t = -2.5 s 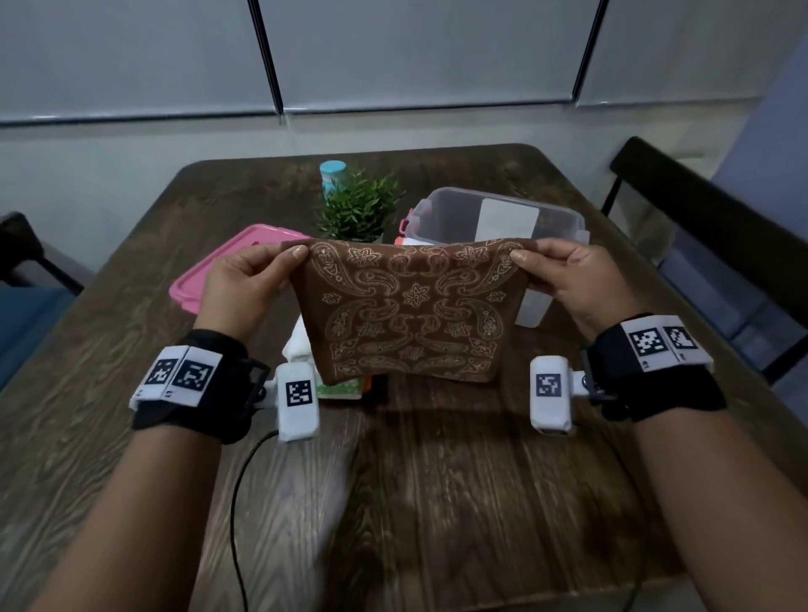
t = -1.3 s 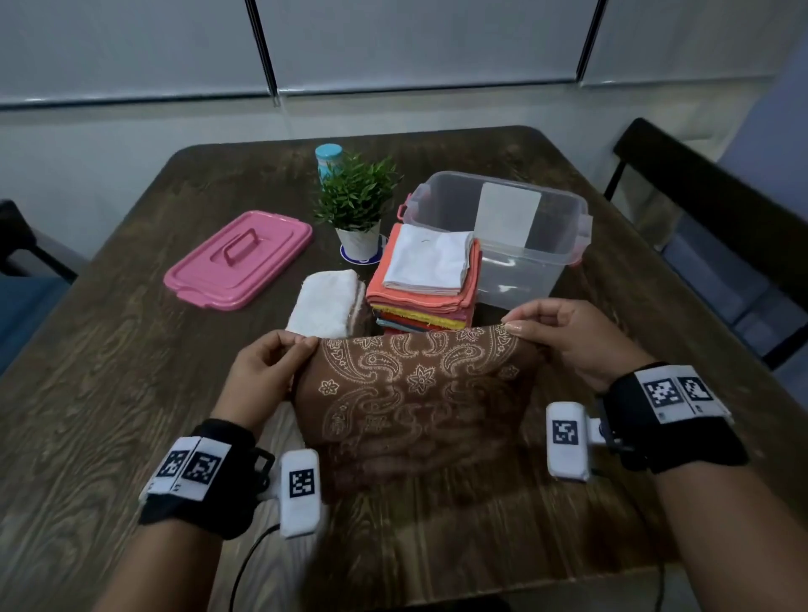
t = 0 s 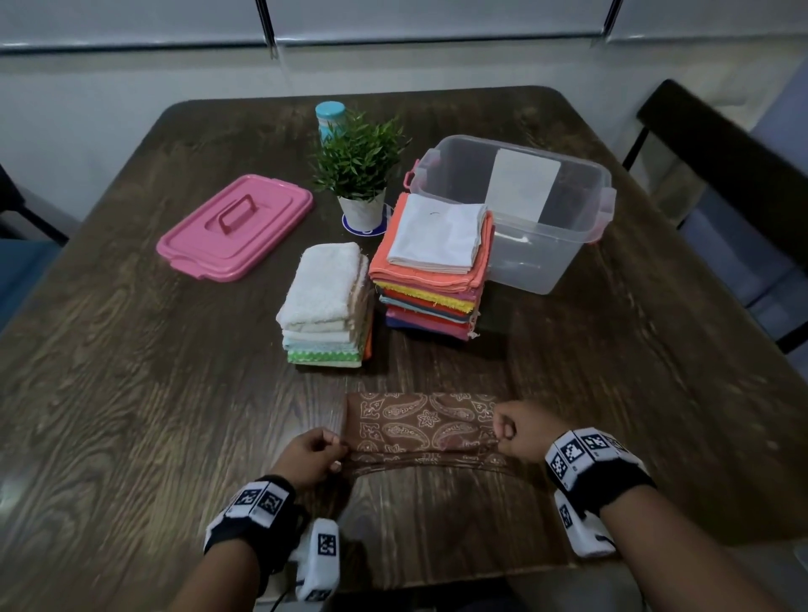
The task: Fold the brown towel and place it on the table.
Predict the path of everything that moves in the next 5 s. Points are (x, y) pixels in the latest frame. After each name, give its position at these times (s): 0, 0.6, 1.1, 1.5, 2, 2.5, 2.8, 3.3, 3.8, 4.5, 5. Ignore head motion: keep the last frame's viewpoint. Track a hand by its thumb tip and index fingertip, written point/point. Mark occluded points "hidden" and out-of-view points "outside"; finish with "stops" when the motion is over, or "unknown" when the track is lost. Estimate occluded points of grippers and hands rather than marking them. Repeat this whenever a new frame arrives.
brown paisley towel: (423, 429) (421, 433) (422, 433) (422, 433) (415, 435) (403, 429) (398, 428) (428, 429) (441, 431) (428, 426) (428, 429)
left hand: (339, 450)/(337, 451) (382, 408)/(379, 398) (424, 459)/(396, 402) (387, 445)/(364, 398) (360, 425)/(344, 423) (341, 415)/(330, 416) (329, 407)/(317, 407) (417, 396)/(431, 391) (422, 434)/(420, 389) (430, 440)/(424, 395) (415, 417)/(410, 386)
right hand: (499, 445)/(499, 439) (448, 404)/(435, 387) (432, 461)/(448, 400) (449, 440)/(458, 395) (429, 442)/(435, 397) (428, 452)/(433, 405) (433, 409)/(445, 358) (408, 374)/(397, 399) (452, 412)/(460, 406) (427, 433)/(436, 390) (427, 437)/(429, 389)

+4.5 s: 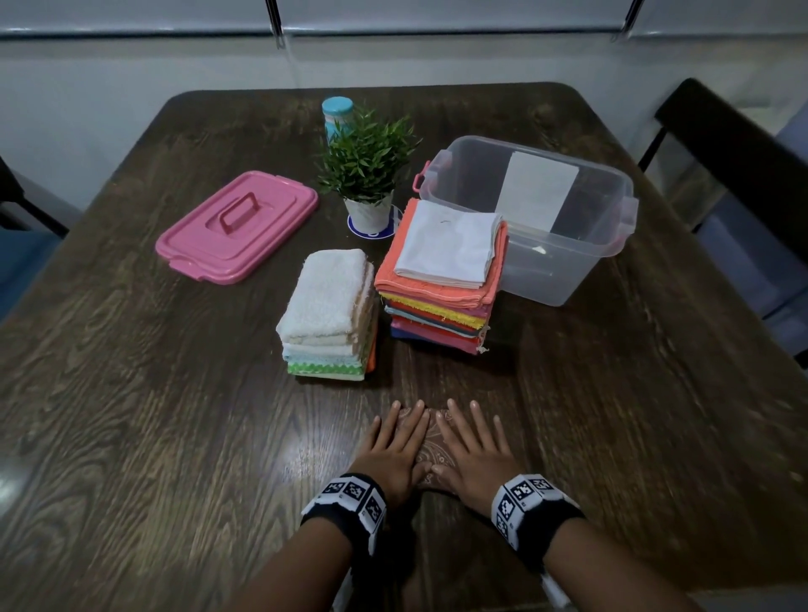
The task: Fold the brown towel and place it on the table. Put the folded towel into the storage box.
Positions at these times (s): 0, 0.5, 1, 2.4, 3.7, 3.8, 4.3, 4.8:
brown paisley towel: (433, 448) (433, 449) (447, 393) (448, 232) (452, 231) (454, 232) (445, 233) (444, 237)
clear plastic storage box: (530, 218) (530, 218) (530, 218) (532, 209) (673, 283) (692, 305) (708, 338) (716, 356)
left hand: (435, 464)/(429, 413) (419, 435)/(414, 401) (443, 359)/(448, 335) (416, 226)/(393, 208) (434, 237)/(420, 203) (435, 239)/(423, 206) (423, 249)/(403, 213) (426, 241)/(394, 208)
right hand: (432, 455)/(442, 408) (432, 458)/(435, 406) (453, 365)/(456, 367) (552, 236)/(551, 219) (617, 305)/(611, 302) (616, 329)/(619, 325) (520, 337)/(555, 362) (501, 357)/(527, 365)

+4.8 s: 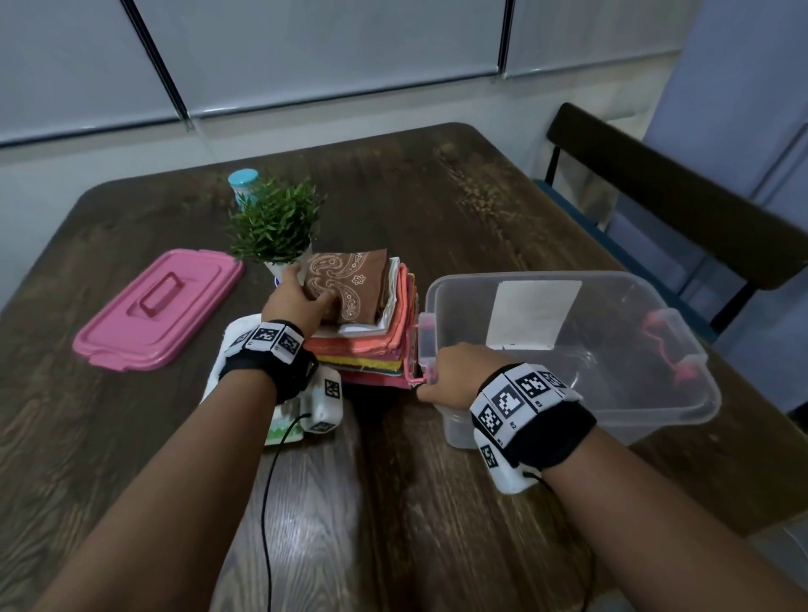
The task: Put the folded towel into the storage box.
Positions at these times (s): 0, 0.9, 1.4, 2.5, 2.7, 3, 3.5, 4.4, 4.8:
brown paisley towel: (345, 285) (387, 257) (487, 312) (477, 405) stops
thin white folded cloth: (374, 327) (374, 327) (374, 327) (374, 327) (374, 327) (374, 327) (354, 293) (357, 270) (431, 241)
left hand: (332, 292)/(299, 266) (370, 261)/(346, 212) (443, 337)/(438, 287) (446, 362)/(441, 312) (447, 363)/(442, 314) (445, 364)/(446, 317) (330, 301)/(300, 309) (345, 252)/(329, 252) (408, 218)/(391, 185)
right hand: (415, 389)/(443, 391) (408, 249)/(418, 281) (491, 295)/(494, 288) (486, 397)/(470, 391) (480, 397)/(457, 387) (478, 387)/(472, 381) (398, 286)/(398, 294) (379, 256)/(410, 258) (432, 223)/(415, 238)

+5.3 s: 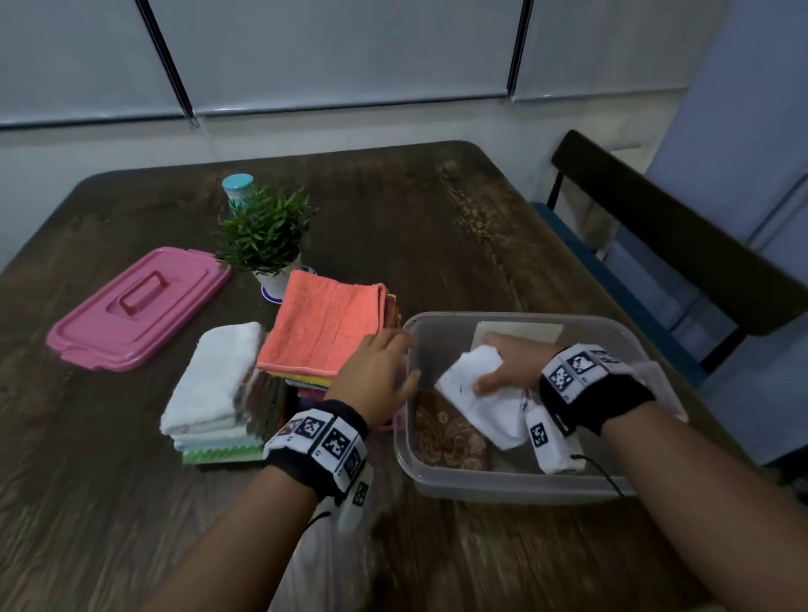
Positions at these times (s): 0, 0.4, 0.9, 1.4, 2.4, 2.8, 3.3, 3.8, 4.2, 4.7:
thin white folded cloth: (486, 395) (466, 438) (453, 434) (440, 433) (443, 425) stops
coral orange towel: (324, 324) (324, 324) (324, 324) (324, 324) (324, 324) (325, 322) (316, 308) (312, 264) (363, 287) (511, 350)
left hand: (418, 367)/(420, 339) (422, 381)/(431, 351) (419, 383)/(428, 359) (420, 381)/(428, 358) (295, 295)/(282, 276) (303, 304)/(290, 299) (306, 288)/(300, 285) (280, 198)/(278, 203) (309, 236)/(308, 242) (414, 351)/(412, 314)
right hand: (468, 391)/(476, 356) (460, 435)/(441, 408) (432, 396)/(428, 385) (452, 454)/(428, 396) (364, 298)/(369, 300) (319, 343)/(338, 316) (331, 308)/(349, 270) (341, 219)/(372, 253) (402, 269)/(392, 267) (506, 313)/(517, 294)

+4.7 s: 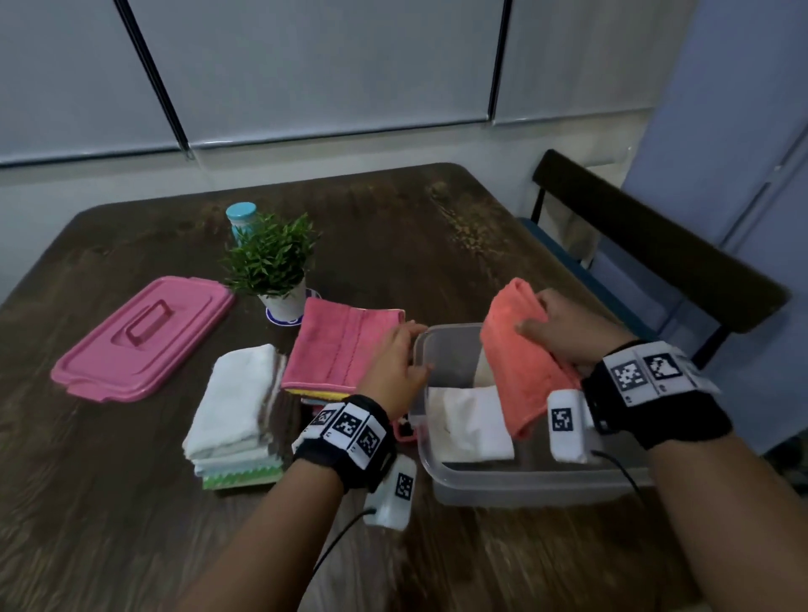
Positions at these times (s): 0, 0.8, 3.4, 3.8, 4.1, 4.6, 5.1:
coral orange towel: (524, 356) (483, 423) (470, 426) (469, 424) (468, 425) (465, 435) (479, 443)
left hand: (431, 362)/(427, 327) (435, 384)/(440, 353) (436, 387)/(440, 357) (438, 387)/(441, 358) (437, 386)/(442, 359) (437, 386)/(441, 358) (331, 336)/(319, 314)
right hand: (516, 321)/(524, 304) (498, 409)/(513, 400) (442, 433)/(435, 378) (449, 435)/(437, 390) (444, 441)/(432, 387) (440, 427)/(436, 396) (432, 343)/(439, 345)

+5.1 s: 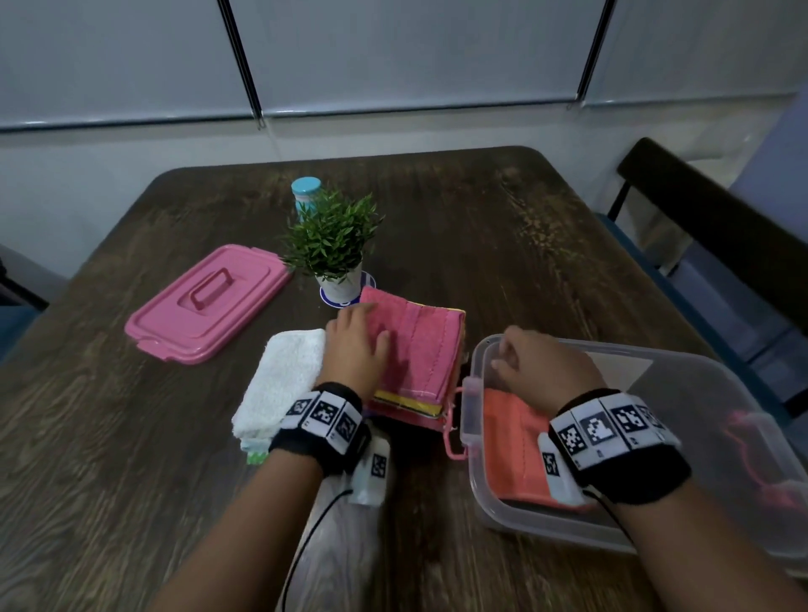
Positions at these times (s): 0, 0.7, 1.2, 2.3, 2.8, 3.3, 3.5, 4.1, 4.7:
pink towel: (412, 346) (407, 349) (395, 270) (573, 418) (559, 448) (548, 448) (550, 449) (533, 457) (532, 458)
left hand: (385, 331)/(375, 306) (374, 334)/(368, 333) (392, 220)/(389, 219) (503, 381)/(530, 359) (507, 418)/(518, 408) (505, 413)/(516, 396) (503, 407)/(519, 384) (498, 409)/(504, 373) (498, 410)/(504, 380)
right hand: (495, 356)/(502, 358) (431, 373)/(443, 339) (439, 276)/(464, 276) (582, 385)/(575, 380) (571, 418)/(575, 419) (570, 416)/(577, 398) (564, 432)/(580, 403) (524, 476)/(488, 398) (485, 458)/(478, 396)

